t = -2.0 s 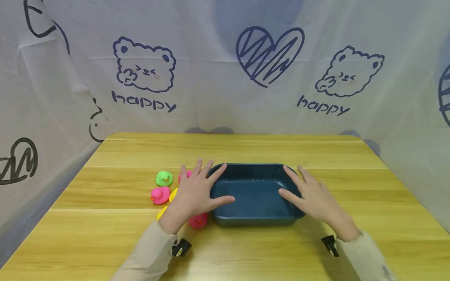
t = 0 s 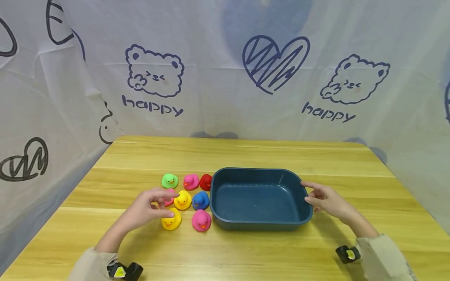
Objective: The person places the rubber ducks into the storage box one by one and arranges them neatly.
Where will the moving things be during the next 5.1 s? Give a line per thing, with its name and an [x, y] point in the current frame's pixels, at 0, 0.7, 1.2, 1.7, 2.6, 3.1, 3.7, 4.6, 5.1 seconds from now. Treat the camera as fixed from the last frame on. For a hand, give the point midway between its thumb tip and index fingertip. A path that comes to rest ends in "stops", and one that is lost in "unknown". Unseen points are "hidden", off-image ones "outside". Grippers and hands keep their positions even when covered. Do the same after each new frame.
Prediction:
yellow rubber duck: [172, 220] [172, 220] [172, 220] [177, 216] [198, 204] [211, 199] [228, 186] [260, 170] [273, 167]
left hand: [178, 201] [173, 213] [173, 214] [178, 209] [197, 200] [212, 198] [230, 185] [256, 169] [268, 166]

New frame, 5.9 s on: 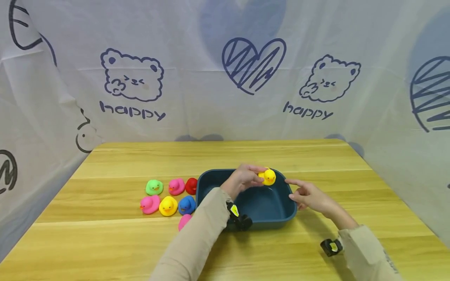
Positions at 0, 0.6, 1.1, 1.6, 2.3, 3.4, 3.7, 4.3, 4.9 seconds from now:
yellow rubber duck: [268, 177] [269, 187] [270, 190] stops
left hand: [262, 173] [262, 183] [262, 184] [261, 180] [270, 178] [242, 181] [230, 179] [208, 187] [190, 202]

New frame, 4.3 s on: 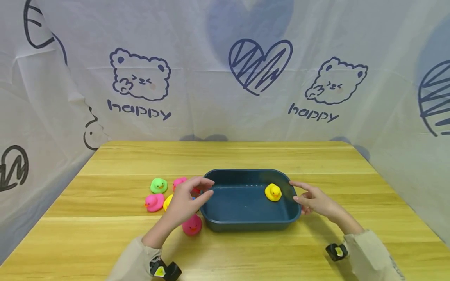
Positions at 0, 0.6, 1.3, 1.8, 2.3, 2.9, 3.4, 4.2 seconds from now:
pink rubber duck: [193, 226] [193, 226] [192, 224] [192, 225] [190, 220] [191, 213] [189, 200] [220, 185]
left hand: [213, 186] [195, 201] [193, 216] [194, 218] [191, 213] [191, 207] [194, 196] [223, 183]

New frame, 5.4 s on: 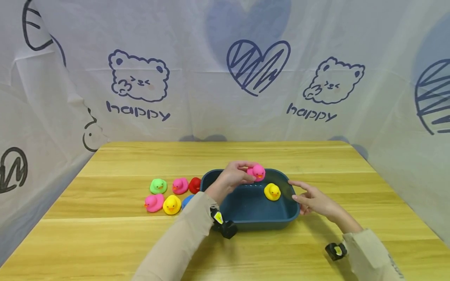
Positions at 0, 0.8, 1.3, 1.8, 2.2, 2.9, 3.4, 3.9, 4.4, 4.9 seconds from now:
pink rubber duck: [257, 173] [258, 185] [257, 190] stops
left hand: [255, 171] [254, 181] [253, 185] [254, 183] [256, 178] [253, 176] [241, 176] [225, 174] [200, 171] [172, 172]

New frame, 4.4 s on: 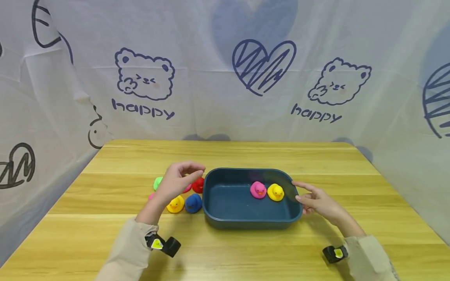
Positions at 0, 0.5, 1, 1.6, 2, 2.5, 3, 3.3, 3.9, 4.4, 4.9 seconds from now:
pink rubber duck: [151, 197] [151, 197] [151, 197] [151, 197] [151, 197] [157, 201] [157, 201] [156, 198] [155, 190] [167, 182] [189, 174]
left hand: [204, 170] [177, 171] [159, 177] [158, 187] [157, 192] [157, 196] [158, 196] [156, 194] [157, 189] [169, 180] [190, 173]

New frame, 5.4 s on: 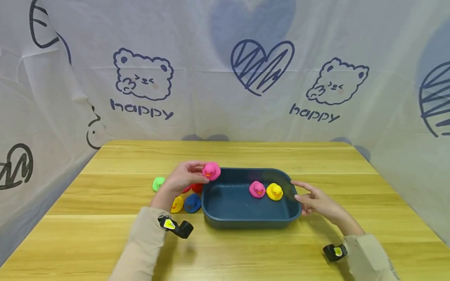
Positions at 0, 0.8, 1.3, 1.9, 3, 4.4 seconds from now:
pink rubber duck: [211, 172] [237, 176] [241, 180] [241, 189] stops
left hand: [209, 171] [232, 174] [237, 178] [238, 187] [234, 181] [213, 172]

